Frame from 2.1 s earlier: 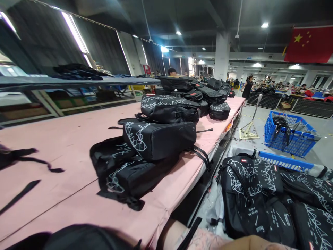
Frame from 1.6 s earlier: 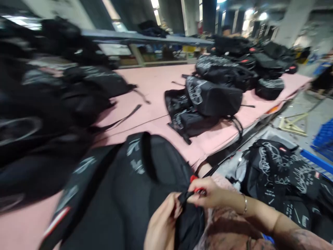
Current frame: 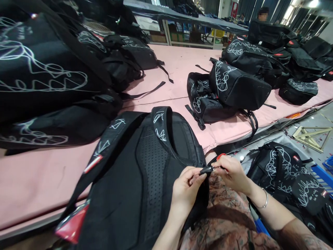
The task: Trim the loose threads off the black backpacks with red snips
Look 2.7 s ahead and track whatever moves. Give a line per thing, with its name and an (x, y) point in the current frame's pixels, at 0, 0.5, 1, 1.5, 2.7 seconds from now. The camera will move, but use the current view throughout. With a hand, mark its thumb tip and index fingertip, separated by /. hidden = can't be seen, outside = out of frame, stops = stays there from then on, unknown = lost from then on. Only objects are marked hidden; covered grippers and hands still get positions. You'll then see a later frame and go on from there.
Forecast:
left hand: (204, 175)/(205, 176) (196, 166)/(191, 181) (192, 165)/(192, 172) (193, 166)/(193, 171) (193, 162)/(202, 165)
right hand: (215, 171)/(212, 169) (214, 164)/(211, 163) (216, 172)/(213, 166) (214, 172)/(211, 166) (213, 168)/(211, 163)

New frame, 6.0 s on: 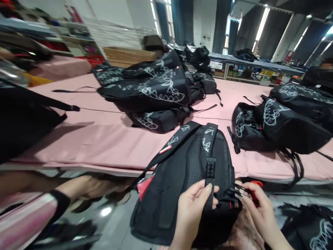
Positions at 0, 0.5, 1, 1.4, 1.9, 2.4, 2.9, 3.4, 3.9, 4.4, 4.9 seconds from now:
black backpack with white scribble print: (186, 186) (189, 184) (190, 183) (193, 182) (189, 183) (187, 185) (187, 187) (195, 177) (206, 180) (209, 180) (209, 181)
red thread snips: (250, 190) (244, 181) (243, 180) (239, 184) (235, 179) (235, 182) (236, 187) (239, 180) (246, 186) stops
left hand: (213, 185)/(213, 185) (223, 193)/(224, 194) (221, 188)/(222, 194) (228, 195)/(227, 193) (219, 191)/(218, 187) (219, 194)/(222, 194) (163, 151)/(161, 147) (204, 176)/(208, 170) (219, 185)/(217, 177) (222, 188)/(220, 178) (225, 191)/(223, 178)
right hand: (245, 197)/(242, 188) (238, 188)/(233, 183) (240, 184)/(236, 183) (227, 177)/(232, 185) (231, 188)/(227, 185) (231, 191)/(228, 190) (232, 182)/(230, 178) (232, 178)/(232, 168) (236, 183)/(238, 184) stops

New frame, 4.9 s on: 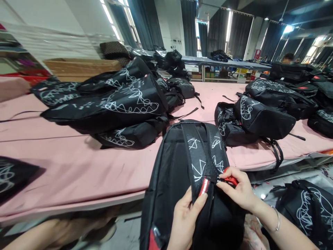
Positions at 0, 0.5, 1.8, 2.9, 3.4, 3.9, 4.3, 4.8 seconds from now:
black backpack with white scribble print: (191, 187) (190, 190) (185, 194) (182, 197) (181, 198) (181, 199) (181, 201) (180, 203)
red thread snips: (228, 180) (229, 166) (220, 155) (215, 157) (215, 159) (216, 158) (214, 164) (211, 171)
left hand: (207, 193)/(206, 181) (211, 199)/(209, 189) (211, 203)/(210, 195) (211, 203)/(211, 194) (211, 202)/(211, 194) (211, 201)/(210, 194) (211, 202)/(210, 191) (212, 201)/(211, 190)
right hand: (218, 184)/(221, 182) (223, 176)/(226, 170) (219, 170)/(219, 161) (215, 173)/(217, 164) (214, 178)/(215, 169) (216, 176)/(216, 165) (212, 183)/(213, 173) (208, 190)/(211, 179)

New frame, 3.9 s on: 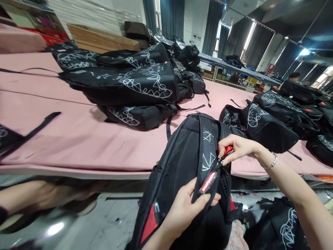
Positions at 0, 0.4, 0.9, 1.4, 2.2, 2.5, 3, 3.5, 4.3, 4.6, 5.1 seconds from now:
black backpack with white scribble print: (186, 184) (185, 185) (184, 187) (182, 184) (183, 181) (182, 183) (183, 181) (190, 173) (185, 180) stops
red thread snips: (225, 153) (222, 158) (219, 164) (222, 152) (217, 153) (215, 154) (211, 159) (220, 158) (214, 165) (213, 166) (211, 168)
left hand: (213, 193)/(212, 187) (213, 193)/(212, 184) (214, 193)/(213, 183) (211, 192)/(208, 183) (207, 190)/(207, 183) (209, 190)/(207, 182) (211, 186)/(209, 175) (205, 176)/(203, 165) (199, 175)/(200, 164) stops
right hand: (224, 170)/(224, 160) (219, 175)/(219, 167) (214, 180)/(216, 172) (219, 165)/(218, 155) (219, 167)/(218, 160) (217, 169)/(216, 163) (211, 174)/(211, 170) (215, 160)/(216, 153) (212, 172)/(210, 167) (211, 175)/(209, 168) (207, 176)/(204, 169)

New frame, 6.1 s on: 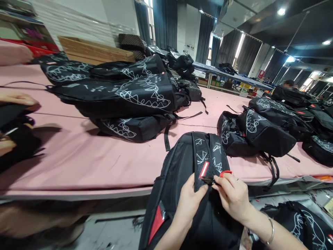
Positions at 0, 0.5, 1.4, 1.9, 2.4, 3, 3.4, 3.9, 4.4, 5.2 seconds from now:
black backpack with white scribble print: (191, 193) (191, 193) (200, 175) (211, 150) (224, 134) (214, 142) (231, 140) (241, 137) stops
red thread snips: (222, 177) (219, 176) (238, 182) (234, 172) (240, 168) (227, 181) (236, 175) (244, 195) (241, 201) (237, 200)
left hand: (208, 184)/(207, 172) (210, 183)/(208, 172) (162, 174)/(161, 177) unknown
right hand: (217, 186)/(213, 179) (216, 185)/(212, 177) (235, 172)/(236, 176) (233, 167)/(225, 168) (234, 177)/(236, 164) (224, 192)/(222, 176) (233, 193)/(227, 176) (245, 177)/(228, 185) (237, 172)/(227, 188) (237, 177)/(223, 190)

